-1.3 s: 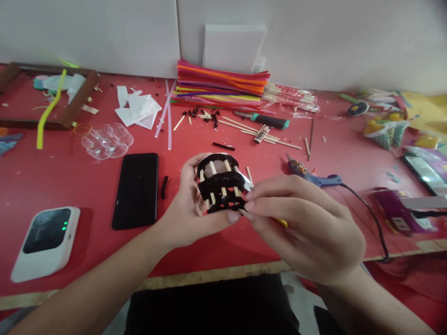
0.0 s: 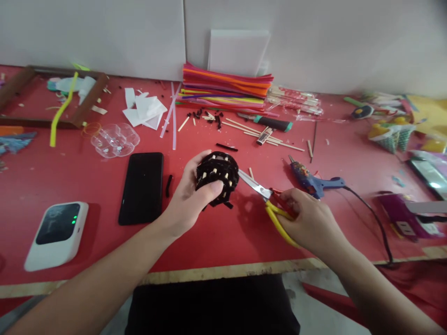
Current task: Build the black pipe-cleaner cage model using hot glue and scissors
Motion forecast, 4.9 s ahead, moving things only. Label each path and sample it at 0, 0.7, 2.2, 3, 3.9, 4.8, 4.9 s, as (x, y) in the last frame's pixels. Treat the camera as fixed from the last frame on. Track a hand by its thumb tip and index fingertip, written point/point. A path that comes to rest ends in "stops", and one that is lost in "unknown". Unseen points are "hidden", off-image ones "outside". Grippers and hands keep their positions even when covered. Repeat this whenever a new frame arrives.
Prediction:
black pipe-cleaner cage model: (217, 178) (223, 181) (228, 188) (219, 180) (224, 185) (226, 182) (227, 183)
scissors with yellow and red handles: (270, 195) hidden (281, 215) (282, 213) (284, 209) stops
left hand: (219, 180)/(210, 155) (235, 189)/(216, 156) (241, 202)/(217, 164) (227, 175)/(212, 167) (241, 191)/(213, 168) (237, 189)/(216, 167) (237, 189)/(216, 167)

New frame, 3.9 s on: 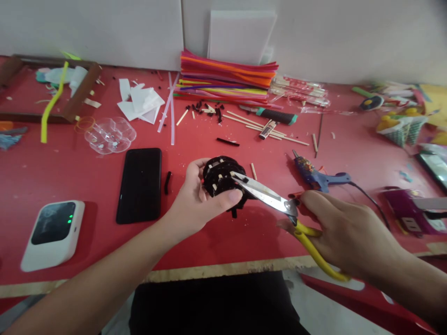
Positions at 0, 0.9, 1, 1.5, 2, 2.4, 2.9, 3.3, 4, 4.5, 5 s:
black pipe-cleaner cage model: (225, 182) (227, 179) (228, 180) (227, 182) (227, 182) (223, 175) (223, 174) (223, 176) (225, 178) (225, 179) (216, 171)
scissors with yellow and red handles: (291, 209) (289, 208) (289, 207) (288, 204) (286, 204) (293, 198) (285, 209) (284, 202) (282, 203) (281, 207) (285, 194)
left hand: (244, 189)/(214, 165) (239, 187)/(217, 163) (239, 188)/(217, 164) (241, 186)/(215, 166) (240, 185)/(218, 167) (233, 181)/(213, 161) (233, 184)/(212, 159) (237, 186)/(214, 163) (238, 186)/(216, 163) (238, 185)/(216, 163) (215, 159)/(213, 159)
right hand: (286, 214)/(299, 211) (282, 220)/(298, 218) (283, 220)/(296, 214) (282, 213)/(300, 210) (273, 209)/(300, 214) (280, 212)/(301, 213) (273, 224)/(295, 223) (277, 214)/(291, 210) (272, 214)/(292, 215) (270, 212)/(298, 218) (272, 204)/(297, 210)

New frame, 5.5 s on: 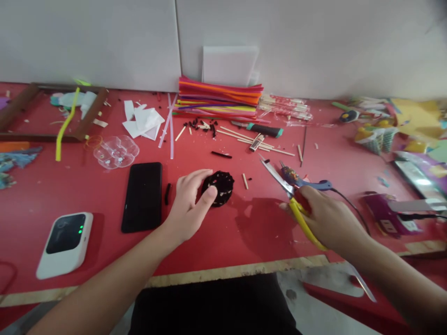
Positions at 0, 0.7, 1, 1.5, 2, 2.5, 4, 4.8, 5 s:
scissors with yellow and red handles: (291, 192) (264, 211) (269, 225) (283, 208) (272, 195) (272, 206) stops
left hand: (216, 186)/(213, 173) (232, 194)/(228, 189) (214, 203)/(218, 190) (189, 167)/(192, 164) (182, 176)/(183, 184) (170, 192)/(165, 192) (217, 202)/(225, 156) (226, 206)/(223, 184) (226, 207)/(224, 179)
right hand: (278, 200)/(301, 206) (276, 210)/(282, 206) (278, 228)/(287, 219) (280, 223)/(289, 224) (270, 191)/(262, 191) (253, 174)/(250, 178) (218, 140)/(209, 134) (235, 188)/(228, 180) (237, 189)/(238, 184)

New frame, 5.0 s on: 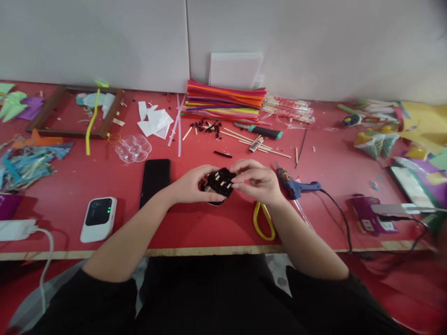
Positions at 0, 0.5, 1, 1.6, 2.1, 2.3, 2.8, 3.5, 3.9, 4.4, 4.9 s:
black pipe-cleaner cage model: (220, 183) (207, 161) (205, 157) (198, 147) (211, 160) (217, 169) (216, 167) (197, 150) (196, 147) (201, 154) (203, 148)
left hand: (223, 199)/(223, 177) (216, 176)/(203, 152) (208, 159)/(198, 147) (205, 155)/(191, 138) (219, 170)/(203, 151) (226, 181)/(213, 160) (222, 177)/(211, 156) (204, 160)/(181, 142) (202, 156)/(182, 140) (194, 152)/(195, 146) (194, 147)/(196, 148)
right hand: (232, 186)/(233, 182) (264, 156)/(264, 158) (250, 159)/(249, 162) (250, 158)/(250, 172) (234, 171)/(239, 172) (238, 167)/(235, 165) (234, 169)/(236, 173) (254, 155)/(250, 164) (252, 157)/(250, 167) (253, 156)/(250, 168) (252, 156)/(249, 162)

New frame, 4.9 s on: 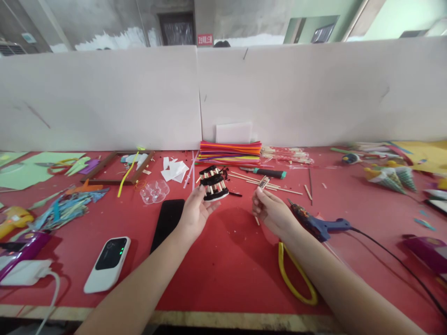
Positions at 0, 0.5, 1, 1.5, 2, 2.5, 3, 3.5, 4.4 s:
black pipe-cleaner cage model: (213, 184) (205, 196) (215, 189) (218, 195) (228, 207) (233, 210) (229, 213) (230, 212) (204, 195)
left hand: (206, 184)/(207, 187) (198, 186)/(213, 189) (209, 187)/(215, 187) (226, 206)/(213, 183) (237, 220)/(220, 201) (234, 217)/(224, 193) (216, 200)/(216, 192) (239, 229)/(223, 191) (211, 197)/(192, 184)
right hand: (257, 188)/(257, 198) (253, 190)/(261, 207) (257, 187)/(269, 206) (242, 203)/(245, 179) (239, 213)/(234, 201) (246, 214)/(234, 204) (250, 204)/(246, 195) (256, 197)/(256, 195) (234, 230)/(237, 218)

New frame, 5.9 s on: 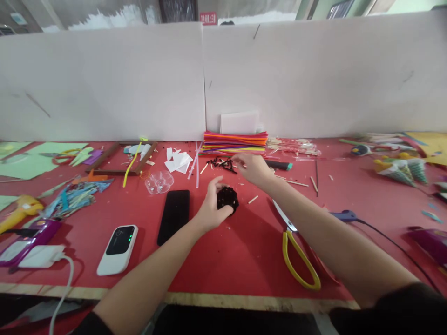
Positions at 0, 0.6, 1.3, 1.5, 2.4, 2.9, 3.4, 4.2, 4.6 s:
black pipe-cleaner cage model: (227, 200) (233, 207) (234, 210) (235, 210) stops
left hand: (231, 207)/(222, 179) (245, 216)/(238, 193) (247, 221)/(236, 197) (246, 219)/(236, 197) (217, 182)/(220, 183) (220, 190)/(220, 189) (219, 191)/(220, 192) stops
right hand: (236, 164)/(229, 162) (247, 201)/(238, 196) (248, 207)/(235, 201) (248, 207)/(236, 199) (254, 193)/(249, 190) (232, 154)/(234, 149) (229, 144)/(231, 138) (240, 137)/(223, 130) (232, 135)/(231, 131)

